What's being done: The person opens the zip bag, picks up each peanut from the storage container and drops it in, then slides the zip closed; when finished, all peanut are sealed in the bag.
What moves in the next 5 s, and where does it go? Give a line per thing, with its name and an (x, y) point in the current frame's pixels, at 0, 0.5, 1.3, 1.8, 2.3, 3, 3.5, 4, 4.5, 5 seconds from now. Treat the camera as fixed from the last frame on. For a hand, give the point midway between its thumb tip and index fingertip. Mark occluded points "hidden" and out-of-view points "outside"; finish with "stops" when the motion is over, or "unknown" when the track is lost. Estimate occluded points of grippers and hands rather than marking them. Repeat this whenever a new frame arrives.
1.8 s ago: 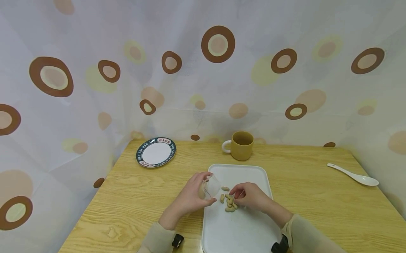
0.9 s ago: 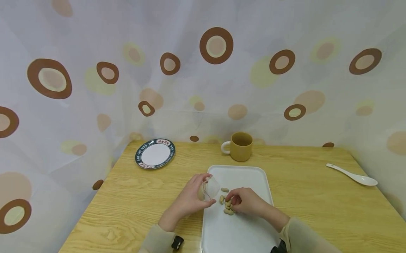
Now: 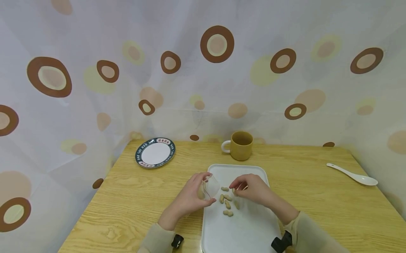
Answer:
peanut in shell: (235, 192) (227, 183) hidden hidden hidden hidden hidden hidden hidden hidden
peanut in shell: (237, 204) (237, 204) (237, 204) (237, 204) (237, 204) (237, 204) (239, 204) (239, 201) (238, 191) (229, 180)
right hand: (236, 188) (230, 179) (226, 178) (236, 184) (241, 190) (241, 198) (240, 201) (241, 198) (240, 189) (231, 178)

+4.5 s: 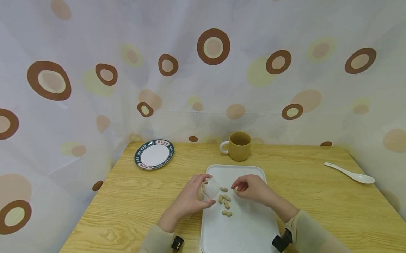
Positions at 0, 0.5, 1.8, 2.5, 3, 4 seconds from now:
peanut in shell: (235, 190) (226, 180) hidden hidden hidden hidden
right hand: (238, 189) (229, 178) (228, 181) (230, 185) (230, 188) (231, 189)

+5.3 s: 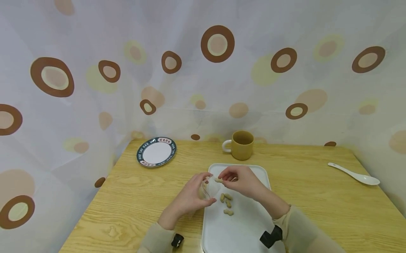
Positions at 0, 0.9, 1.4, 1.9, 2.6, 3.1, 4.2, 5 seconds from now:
peanut in shell: (228, 197) (228, 197) (228, 197) (228, 197) (228, 197) (227, 196) (220, 179) hidden
right hand: (225, 179) (232, 183) (233, 186) (235, 189) (233, 193) (232, 194) (225, 178) (225, 181)

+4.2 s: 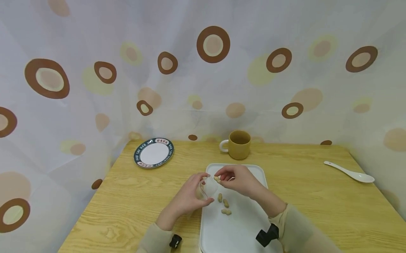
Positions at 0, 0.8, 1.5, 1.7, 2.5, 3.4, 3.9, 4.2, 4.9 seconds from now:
peanut in shell: (226, 203) (226, 203) (226, 203) (226, 203) (226, 203) (226, 199) (224, 185) (218, 180) hidden
right hand: (222, 178) (222, 180) (229, 187) (229, 189) (228, 197) (229, 193) (227, 182) (222, 177) (221, 178)

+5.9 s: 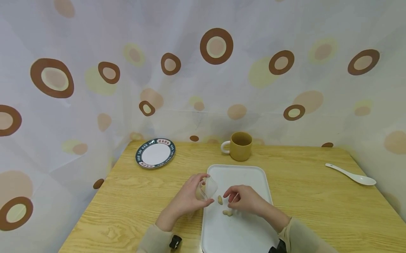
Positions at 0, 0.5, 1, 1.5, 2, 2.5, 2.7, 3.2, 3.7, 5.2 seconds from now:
peanut in shell: (228, 213) (227, 213) (227, 212) (227, 200) (226, 187) (212, 184) (209, 190) hidden hidden hidden
right hand: (230, 199) (230, 205) (230, 207) (232, 197) (230, 184) (218, 183) (217, 182) (224, 181) (227, 185) (224, 197)

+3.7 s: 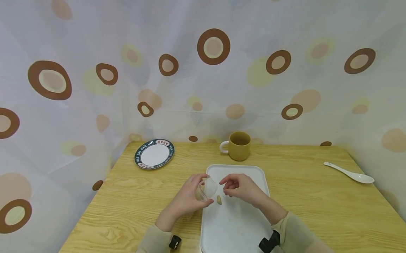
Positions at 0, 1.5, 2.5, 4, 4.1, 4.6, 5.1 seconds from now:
clear zip bag: (206, 188) (205, 190) (205, 189) (205, 189) (205, 188) (203, 180) (208, 176)
left hand: (215, 185) (214, 186) (214, 186) (215, 186) (215, 185) (214, 172) (215, 163)
right hand: (226, 185) (223, 197) (227, 190) (219, 182) (219, 182) (221, 180) (220, 177)

